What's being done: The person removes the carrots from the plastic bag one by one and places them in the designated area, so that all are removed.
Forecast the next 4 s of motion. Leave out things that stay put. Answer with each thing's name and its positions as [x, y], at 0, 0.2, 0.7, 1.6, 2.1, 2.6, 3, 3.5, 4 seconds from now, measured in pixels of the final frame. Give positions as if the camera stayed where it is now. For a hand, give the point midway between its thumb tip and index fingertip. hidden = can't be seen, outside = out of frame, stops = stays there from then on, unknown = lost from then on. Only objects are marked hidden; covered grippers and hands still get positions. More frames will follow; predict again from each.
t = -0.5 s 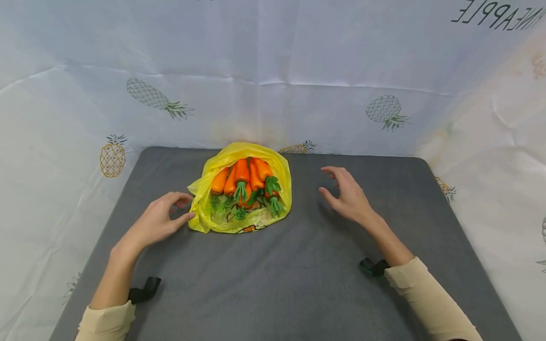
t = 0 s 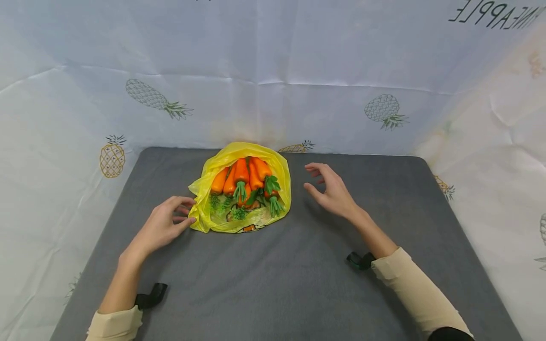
orange carrot with short round leaves: [262, 169] [262, 169] [262, 169] [262, 169] [263, 169] [264, 167] [267, 167] [273, 167] [291, 163]
right hand: [305, 177] [298, 175] [281, 172] [261, 169] [258, 171] [265, 168] [271, 168] [279, 170] [299, 167]

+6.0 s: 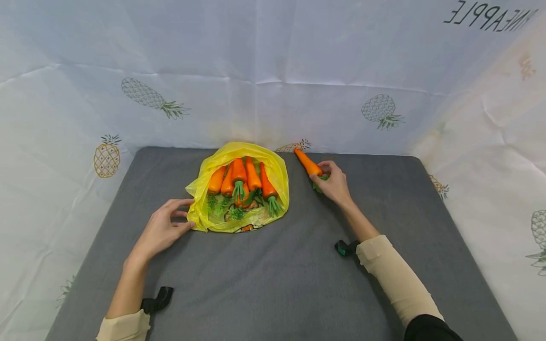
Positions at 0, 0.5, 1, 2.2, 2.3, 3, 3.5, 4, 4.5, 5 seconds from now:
right hand: [316, 171] [315, 172] [314, 164] [270, 179] [268, 181] [266, 189] [265, 190] [259, 191] [262, 188] [264, 190]

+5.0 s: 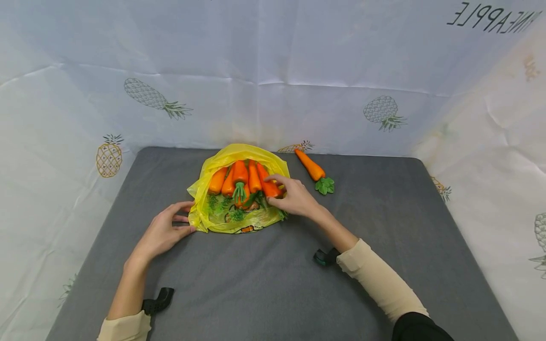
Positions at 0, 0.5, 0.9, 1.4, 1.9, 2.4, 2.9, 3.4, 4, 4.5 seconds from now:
red-orange carrot with green stalks: [269, 185] [270, 188] [282, 178] [308, 167] [323, 165] [330, 169] [333, 172] stops
right hand: [265, 191] [268, 196] [280, 187] [308, 175] [324, 171] [332, 172] [334, 175] [332, 176] [331, 177] [336, 173]

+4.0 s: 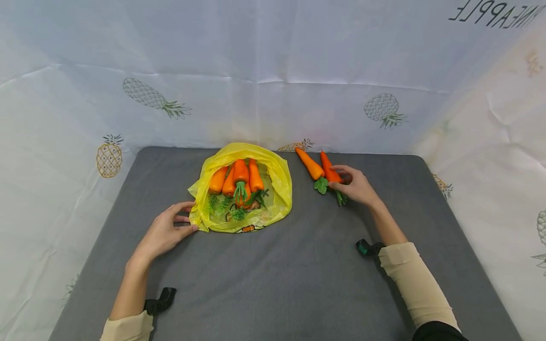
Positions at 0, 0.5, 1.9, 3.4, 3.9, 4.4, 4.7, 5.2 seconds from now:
right hand: [332, 176] [337, 172] [304, 163] [259, 177] [251, 183] stops

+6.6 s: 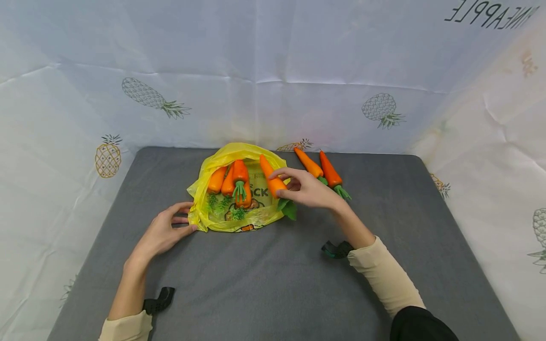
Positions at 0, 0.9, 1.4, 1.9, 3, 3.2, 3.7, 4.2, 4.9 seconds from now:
orange carrot with broad dark leaves: [273, 179] [315, 160] [339, 159] [344, 167] stops
right hand: [272, 187] [318, 169] [343, 165] [347, 170] [343, 173] [345, 172] [352, 166] [344, 159] [328, 158]

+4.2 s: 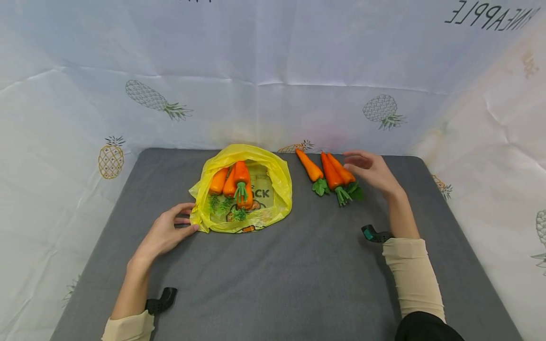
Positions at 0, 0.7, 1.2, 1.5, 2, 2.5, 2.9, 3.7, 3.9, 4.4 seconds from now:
right hand: [345, 160] [329, 159] [313, 157] [300, 158] [282, 161] [269, 162] [259, 166] [236, 173] stops

